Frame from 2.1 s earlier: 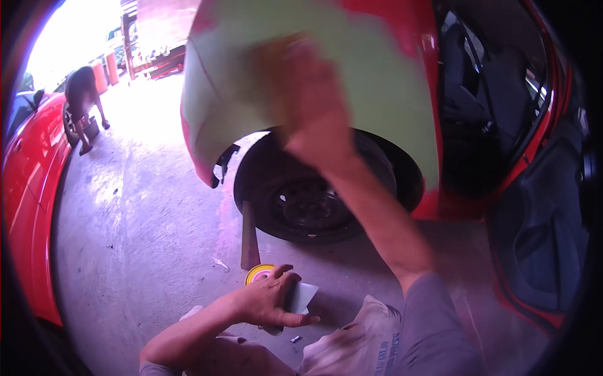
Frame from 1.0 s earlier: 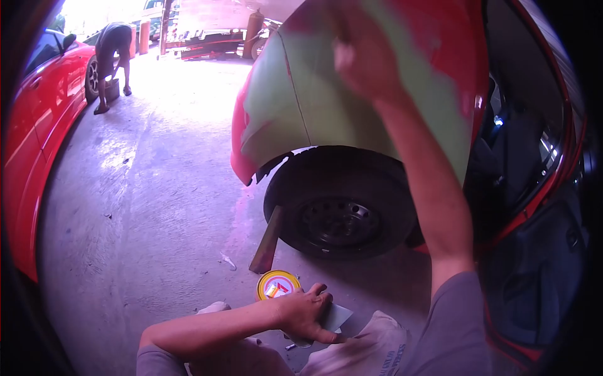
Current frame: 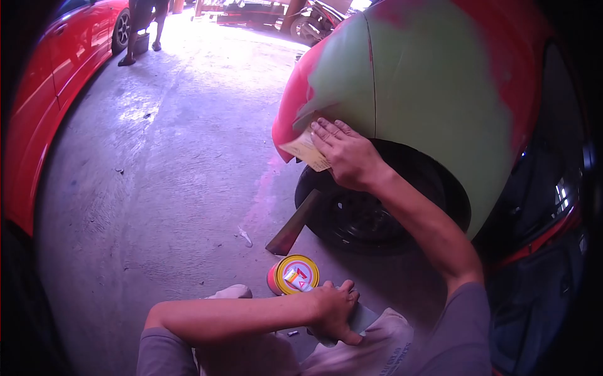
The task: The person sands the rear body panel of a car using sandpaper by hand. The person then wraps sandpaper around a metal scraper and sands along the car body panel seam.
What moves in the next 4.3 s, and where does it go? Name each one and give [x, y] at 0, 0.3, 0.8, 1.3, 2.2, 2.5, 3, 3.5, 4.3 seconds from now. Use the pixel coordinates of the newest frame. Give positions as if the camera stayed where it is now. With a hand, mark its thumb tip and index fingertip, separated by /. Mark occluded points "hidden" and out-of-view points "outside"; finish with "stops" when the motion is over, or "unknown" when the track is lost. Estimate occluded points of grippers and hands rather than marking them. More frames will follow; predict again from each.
sandpaper sheet: [307, 150] [343, 74] [340, 68] [309, 63] [349, 43] [377, 25] [418, 77] [413, 214] [353, 257]
stack of metal scrapers: [358, 321] [358, 320] [358, 319] [353, 314] [354, 317] [357, 318] [356, 311] [324, 250] [334, 264]
left hand: [358, 341]/[346, 294] [357, 340]/[345, 295] [356, 340]/[344, 296] [352, 335]/[342, 292] [355, 337]/[345, 296] [358, 338]/[347, 293] [360, 330]/[346, 286] [329, 209]/[351, 232] [345, 226]/[360, 252]
right hand: [332, 146]/[316, 120] [354, 87]/[355, 55] [337, 84]/[344, 54] [315, 71]/[320, 49] [366, 44]/[357, 24] [375, 40]/[368, 5] [438, 114]/[425, 86] [404, 230]/[404, 212] [347, 280]/[349, 254]

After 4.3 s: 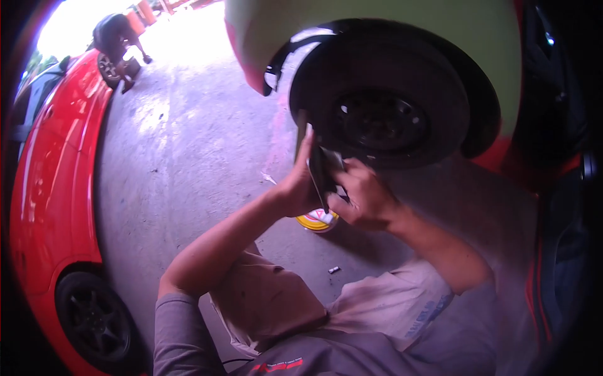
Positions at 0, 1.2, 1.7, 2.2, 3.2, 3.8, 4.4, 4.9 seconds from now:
sandpaper sheet: [332, 164] [361, 186] [359, 176] [356, 151] [357, 97] [325, 54] [292, 54] [246, 27]
stack of metal scrapers: [316, 179] [320, 218] [320, 216] [315, 209] stops
single metal scraper: hidden [371, 154] [380, 150] [377, 132] [380, 108] [352, 61] [323, 55] [254, 35]
left hand: [306, 131]/[347, 159] [336, 220]/[319, 177] [332, 205]/[311, 172] [368, 175]/[353, 107] [341, 94]/[343, 97] [308, 47]/[318, 53] [268, 69]/[282, 75] [232, 41]/[258, 42]
right hand: [330, 194]/[328, 162] [395, 142]/[382, 141] [398, 138]/[390, 144] [407, 123]/[391, 119] [355, 104]/[369, 93] [325, 58]/[346, 56] [286, 47]/[314, 46] [228, 30]/[237, 15]

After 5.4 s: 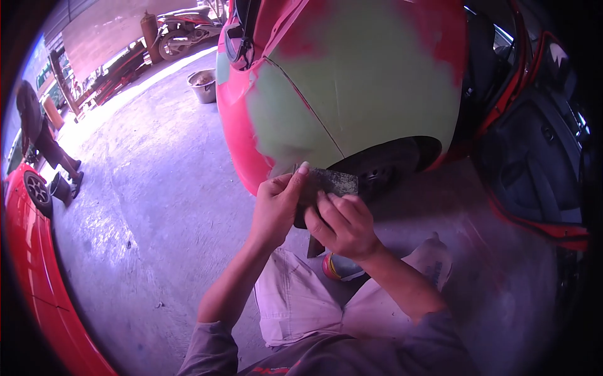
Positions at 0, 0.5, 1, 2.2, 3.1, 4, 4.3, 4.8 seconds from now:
sandpaper sheet: [330, 184] [328, 188] [313, 140] [316, 137] [314, 134] [315, 136] [325, 150] [336, 162]
single metal scraper: [303, 216] [328, 215] [310, 167] [312, 160] [310, 154] [310, 156] [322, 169] [335, 183]
left hand: [302, 165]/[313, 188] [317, 160]/[308, 183] [312, 117]/[310, 125] [309, 112]/[301, 118] [310, 106]/[300, 118] [310, 109]/[302, 118] [321, 125]/[313, 131] [330, 143]/[323, 150]
right hand: [314, 215]/[312, 208] [346, 194]/[340, 179] [333, 159]/[332, 133] [330, 160]/[331, 132] [328, 153]/[330, 127] [332, 158]/[333, 133] [336, 167]/[337, 146] [341, 174]/[342, 154]

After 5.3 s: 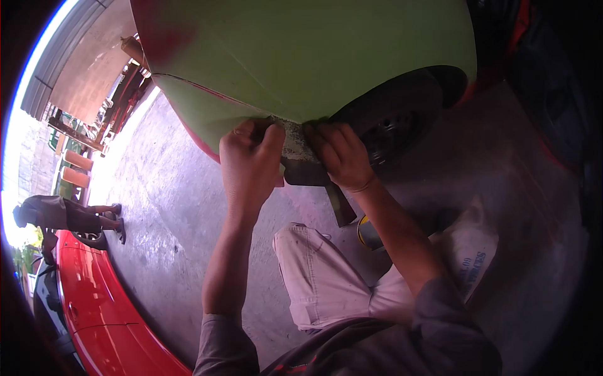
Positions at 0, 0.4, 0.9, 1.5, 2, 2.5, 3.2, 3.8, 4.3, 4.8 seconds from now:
sandpaper sheet: [296, 143] [320, 146] [321, 149] [334, 154] [280, 147] [270, 142] [296, 166] [265, 136] [330, 142] [295, 124]
single metal scraper: [304, 172] [325, 174] [326, 175] [340, 175] [288, 178] [280, 169] [305, 195] [277, 153] [336, 143] [327, 146]
left hand: [272, 127]/[275, 134] [298, 133]/[296, 133] [297, 135]/[295, 136] [318, 144]/[315, 144] [252, 131]/[256, 137] [241, 122]/[245, 135] [270, 146]/[276, 154] [217, 108]/[239, 115] [186, 138]/[185, 130] [190, 133]/[171, 123]
right hand: [319, 150]/[309, 128] [335, 153]/[328, 133] [334, 155]/[327, 136] [341, 162]/[339, 142] [306, 159]/[295, 134] [300, 152]/[284, 127] [308, 175]/[305, 151] [280, 143]/[269, 117] [326, 141]/[326, 139] [288, 137]/[292, 129]

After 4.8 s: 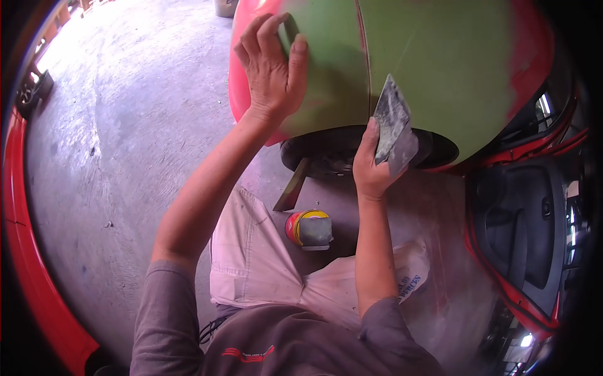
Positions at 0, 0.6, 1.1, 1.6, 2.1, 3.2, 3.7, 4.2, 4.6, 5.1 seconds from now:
sandpaper sheet: [390, 118] [383, 107] [371, 156] [386, 77] [380, 56] [384, 29] [382, 18] [383, 18] [384, 14] [382, 10]
single metal scraper: [403, 150] [397, 127] [376, 169] [408, 97] [398, 69] [417, 34] [413, 22] [415, 21] [415, 17] [410, 10]
right hand: [374, 120]/[383, 118] [370, 107]/[376, 104] [364, 151]/[369, 149] [374, 86]/[381, 85] [371, 67]/[374, 67] [375, 35]/[382, 34] [379, 35]/[385, 34] [376, 31]/[382, 29] [381, 30]/[387, 29] [378, 27]/[385, 25]

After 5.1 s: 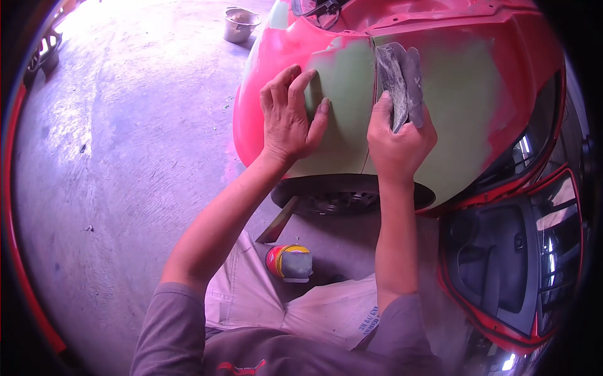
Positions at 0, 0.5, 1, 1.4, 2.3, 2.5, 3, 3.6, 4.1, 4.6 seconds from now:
sandpaper sheet: [393, 85] [399, 73] [383, 41] [390, 85] [391, 77] [390, 90] [380, 72] [384, 69] [391, 64] [385, 64]
single metal scraper: [415, 87] [424, 73] [404, 37] [406, 90] [413, 79] [410, 96] [373, 78] [369, 70] stops
left hand: [321, 105]/[309, 70] [322, 105]/[310, 69] [322, 105]/[309, 70] [323, 105]/[309, 69] [323, 104]/[311, 69] [346, 101]/[330, 65] [401, 94]/[396, 85] [395, 86]/[397, 84] [395, 86]/[396, 74] [386, 83]/[392, 70]
right hand: [387, 98]/[393, 98] [392, 80]/[399, 76] [380, 54]/[386, 56] [386, 101]/[391, 98] [389, 93]/[393, 89] [385, 103]/[388, 99] [373, 119]/[392, 98] [377, 109]/[396, 84] stops

